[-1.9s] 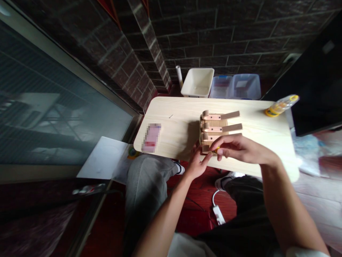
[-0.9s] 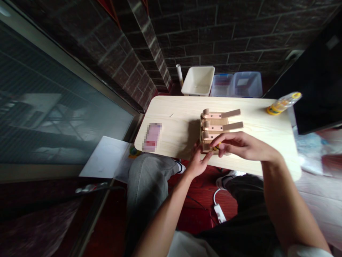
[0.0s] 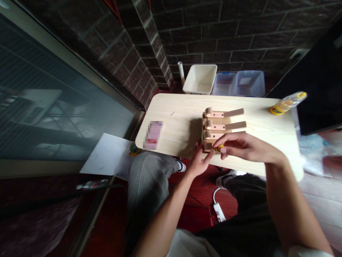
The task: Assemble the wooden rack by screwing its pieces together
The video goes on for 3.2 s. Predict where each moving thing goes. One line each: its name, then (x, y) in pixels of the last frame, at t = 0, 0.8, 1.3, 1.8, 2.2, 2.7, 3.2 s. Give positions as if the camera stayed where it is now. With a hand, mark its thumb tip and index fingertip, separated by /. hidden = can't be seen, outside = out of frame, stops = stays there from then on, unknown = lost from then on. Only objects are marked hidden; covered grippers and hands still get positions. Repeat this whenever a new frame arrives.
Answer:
right hand: (223, 153)/(214, 150) (222, 153)/(216, 150) (222, 146)/(219, 145) (219, 145)/(220, 147) unknown

